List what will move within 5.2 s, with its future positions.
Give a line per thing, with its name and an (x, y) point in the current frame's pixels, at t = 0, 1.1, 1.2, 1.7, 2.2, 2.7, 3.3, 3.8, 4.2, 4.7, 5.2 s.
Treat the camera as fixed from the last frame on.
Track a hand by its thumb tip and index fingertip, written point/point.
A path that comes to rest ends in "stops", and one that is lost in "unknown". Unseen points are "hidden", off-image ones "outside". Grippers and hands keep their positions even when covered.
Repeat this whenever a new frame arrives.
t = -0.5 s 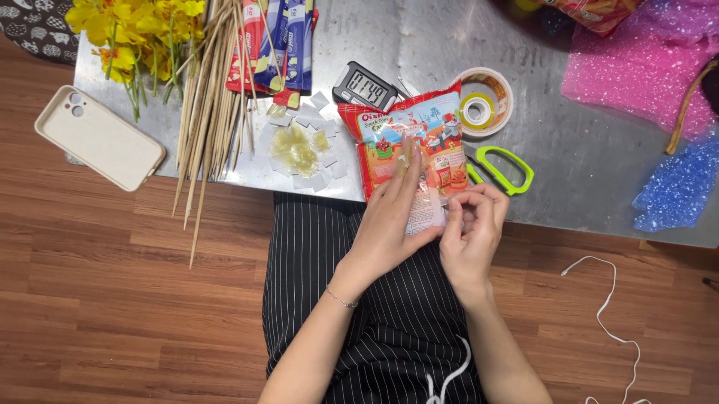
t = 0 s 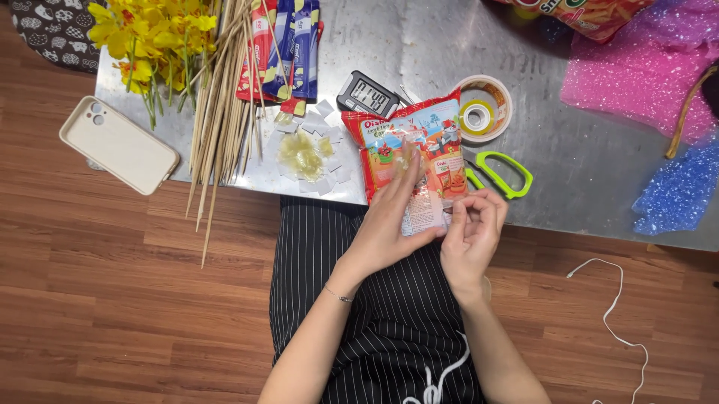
red Oishi snack bag with cartoon back: (410, 164) (415, 175) (416, 180) (442, 236) (442, 236) (442, 225) (411, 203) (406, 211) (407, 205) (413, 216) (431, 207)
small piece of tape backing: hidden hidden (465, 209) (466, 232) (452, 241) (396, 212) hidden hidden hidden hidden hidden
left hand: (448, 233)/(417, 144) (449, 230)/(425, 148) (445, 235)/(431, 163) (462, 252)/(466, 226) (448, 249)/(460, 225) (408, 242)/(413, 215) (370, 245)/(352, 208) (400, 242)/(387, 208) (408, 221)/(392, 175) (416, 220)/(418, 172) (425, 237)/(360, 195)
right hand: (459, 200)/(462, 204) (465, 195)/(465, 196) (471, 197)/(471, 198) (460, 227)/(471, 214) (483, 225)/(478, 215) (424, 262)/(495, 172) (422, 235)/(467, 171) (427, 235)/(455, 181) (423, 234)/(417, 195) (426, 238)/(460, 181) (460, 232)/(480, 185)

